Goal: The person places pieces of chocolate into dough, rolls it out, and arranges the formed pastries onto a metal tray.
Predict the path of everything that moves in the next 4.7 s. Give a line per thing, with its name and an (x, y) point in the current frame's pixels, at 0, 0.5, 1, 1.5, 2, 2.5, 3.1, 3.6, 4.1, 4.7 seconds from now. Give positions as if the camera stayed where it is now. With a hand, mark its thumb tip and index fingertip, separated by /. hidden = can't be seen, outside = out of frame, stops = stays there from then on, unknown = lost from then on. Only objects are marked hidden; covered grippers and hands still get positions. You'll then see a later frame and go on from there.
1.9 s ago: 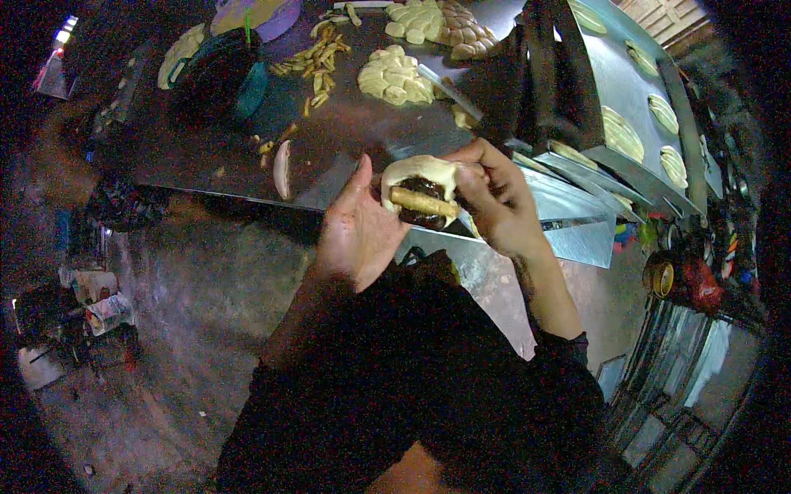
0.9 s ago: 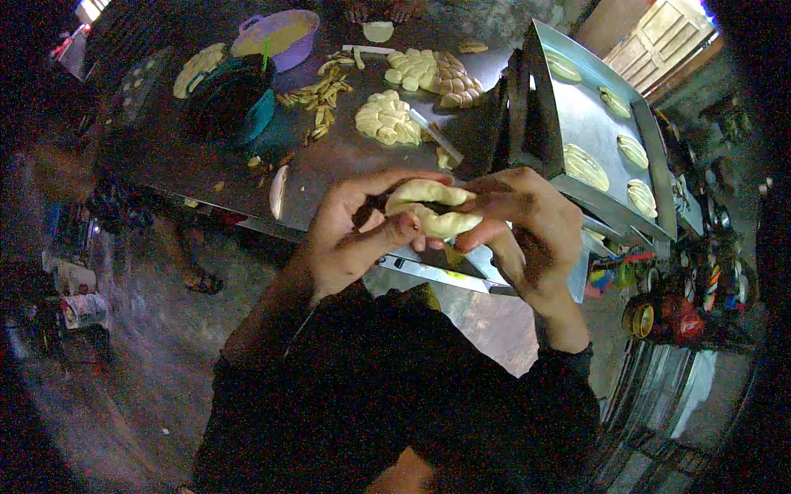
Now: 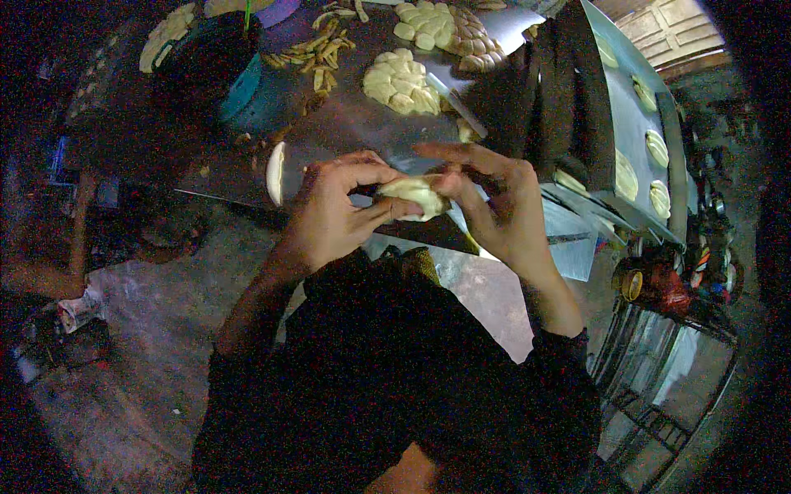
pale dough piece: (414, 198) (375, 141) (405, 167) (433, 189) (420, 209) (387, 209) (391, 189) (398, 183) (392, 190) (395, 180)
left hand: (408, 207)/(404, 180) (377, 160)/(382, 138) (396, 168)/(402, 155) (413, 177)/(412, 170) (414, 206)/(414, 193) (384, 207)/(382, 200) (394, 172)/(360, 125) (387, 176)/(341, 149) (391, 177)/(350, 138) (374, 178)/(330, 159)
right hand: (431, 186)/(427, 165) (391, 148)/(390, 116) (416, 172)/(420, 166) (455, 185)/(453, 183) (429, 200)/(429, 194) (411, 202)/(420, 206) (415, 188)/(439, 167) (427, 180)/(452, 179) (404, 185)/(440, 168) (461, 147)/(465, 133)

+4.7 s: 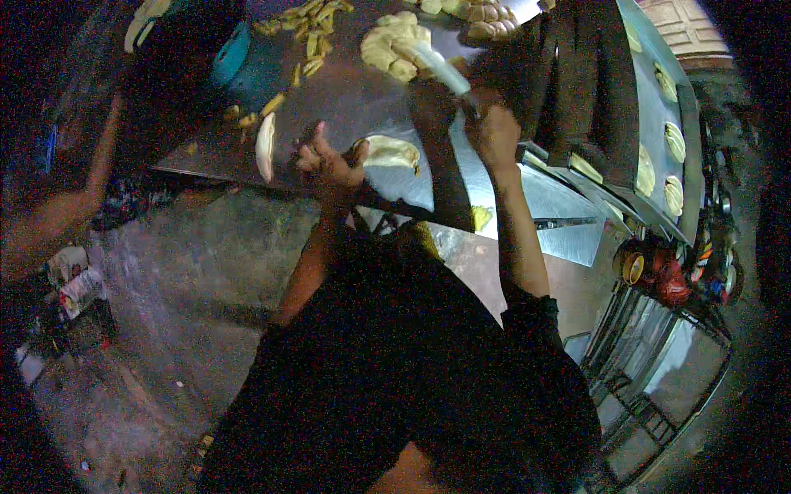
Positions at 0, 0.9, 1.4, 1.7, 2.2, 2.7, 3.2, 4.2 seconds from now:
white rolling pin: (450, 77) (382, 133) (422, 126) (391, 143) (387, 178) (402, 127) (400, 166) (399, 169)
left hand: (366, 149)/(318, 130) (374, 142)/(371, 118) (414, 122)/(404, 108) (380, 117)/(364, 90) (376, 183)/(357, 160) (382, 99)/(369, 87) (380, 149)/(379, 125) (380, 160)/(367, 135)
right hand: (463, 119)/(468, 104) (400, 152)/(405, 119) (467, 126)/(485, 118) (442, 113)/(470, 96) (426, 166)/(444, 137) (438, 112)/(461, 85) (445, 136)/(471, 118) (436, 155)/(447, 128)

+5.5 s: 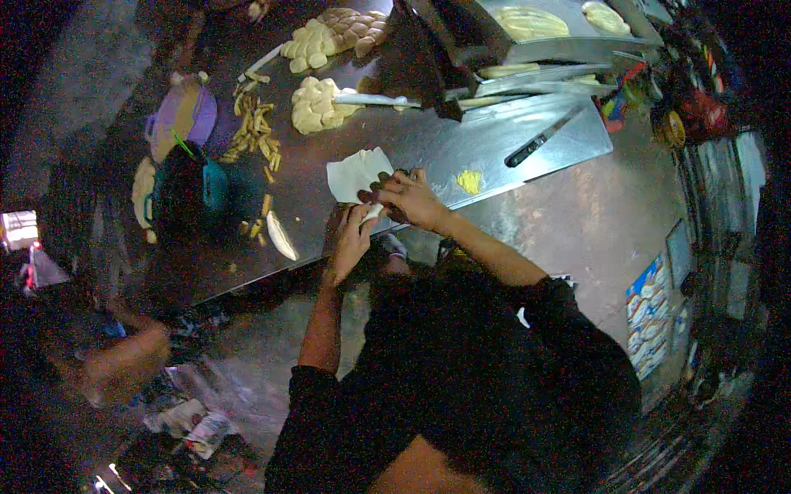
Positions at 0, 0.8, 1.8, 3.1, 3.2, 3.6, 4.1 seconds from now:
pale dough piece: (362, 182) (338, 165) (286, 248) (264, 257) stops
left hand: (371, 224)/(365, 209) (351, 166)/(324, 143) (300, 258)/(284, 255) (307, 282)/(296, 279) (294, 279)/(286, 276) (276, 217)/(276, 210) (325, 204)/(325, 196)
right hand: (385, 215)/(370, 195) (340, 160)/(341, 125) (295, 212)/(286, 219) (300, 200)/(281, 202) (277, 190)/(260, 187) (371, 207)/(374, 186) (385, 207)/(390, 172)

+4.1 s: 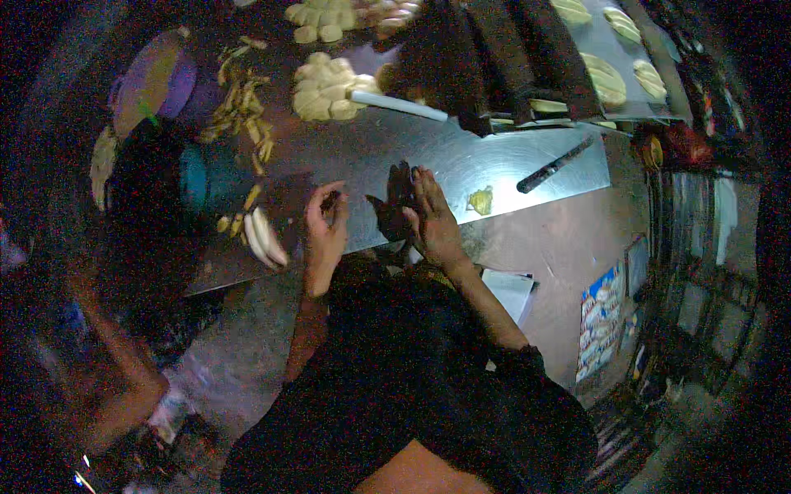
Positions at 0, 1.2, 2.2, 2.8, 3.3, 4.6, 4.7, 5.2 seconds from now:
pale dough piece: hidden hidden (447, 141) (317, 252) (267, 113) outside outside (483, 474)
left hand: (342, 196)/(341, 185) (386, 217)/(386, 201) (443, 150)/(419, 125) (374, 297)/(322, 209) (284, 74)/(273, 72) outside outside outside/(467, 492)
right hand: (407, 207)/(420, 171) (336, 131)/(325, 128) (451, 161)/(441, 126) (312, 245)/(303, 132) (177, 152)/(174, 133) outside/(256, 481) outside (528, 479)/(509, 448)

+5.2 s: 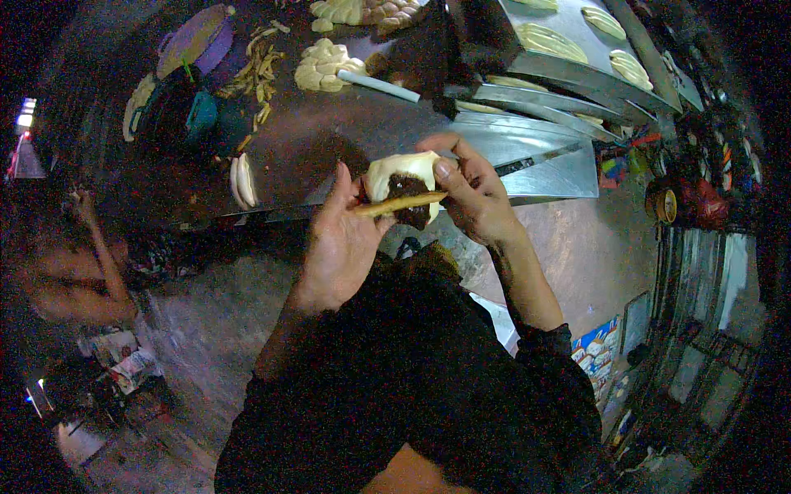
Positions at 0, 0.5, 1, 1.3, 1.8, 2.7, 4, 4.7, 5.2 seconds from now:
pale dough piece: (403, 184) (424, 212) (409, 208) (363, 195) (330, 141) (347, 151) (355, 137) stops
white rolling pin: (378, 85) (378, 85) (378, 85) (378, 85) (378, 85) (378, 85) (350, 122) (350, 120) (393, 114)
yellow banana strip: (400, 203) (422, 207) hidden hidden hidden hidden hidden hidden hidden
left hand: (331, 165)/(384, 167) (388, 199)/(408, 182) (401, 207)/(367, 183) (385, 214)/(367, 182) (328, 152)/(329, 139) (348, 143)/(322, 109) (338, 130)/(324, 117) (363, 141)/(361, 126) (395, 111)/(384, 109)
right hand: (434, 166)/(419, 145) (457, 209)/(451, 186) (453, 225)/(452, 180) (394, 184)/(388, 176) (345, 143)/(346, 139) (380, 153)/(399, 122) (386, 140)/(386, 126) (389, 144)/(391, 122) (458, 121)/(473, 112)

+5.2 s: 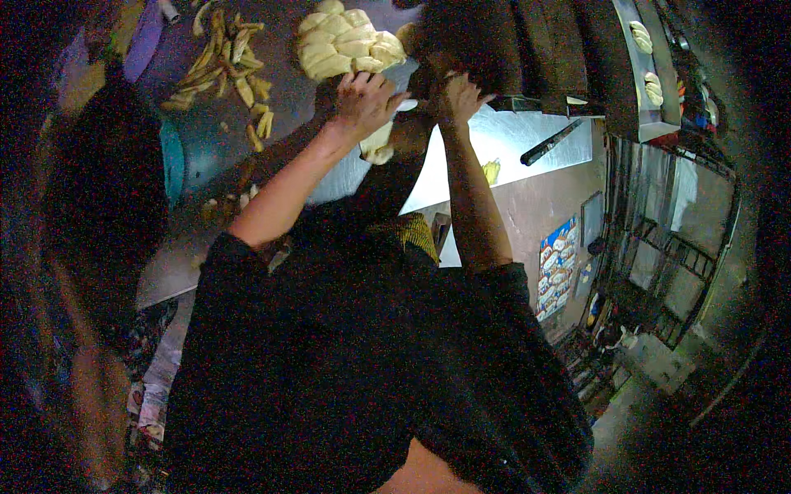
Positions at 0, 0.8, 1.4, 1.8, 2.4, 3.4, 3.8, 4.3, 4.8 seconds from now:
pale dough piece: (378, 142) (378, 142) (378, 142) (378, 142) (378, 142) (378, 142) (391, 158) (401, 143) (408, 126)
white rolling pin: (408, 105) (380, 174) (361, 103) (376, 147) (387, 174) (375, 83) (383, 84) (456, 70) (456, 70)
left hand: (401, 97)/(384, 95) (361, 176)/(341, 162) (320, 73)/(299, 73) (356, 130)/(342, 124) (358, 167)/(335, 145) (328, 43)/(300, 41) (376, 179)/(369, 168) (379, 179)/(379, 169) (394, 152)/(383, 123)
right hand: (448, 83)/(463, 72) (407, 140)/(407, 107) (391, 64)/(400, 54) (408, 91)/(418, 63) (409, 137)/(418, 106) (406, 38)/(413, 29) (406, 85)/(403, 62) (403, 179)/(402, 159) (389, 153)/(393, 112)

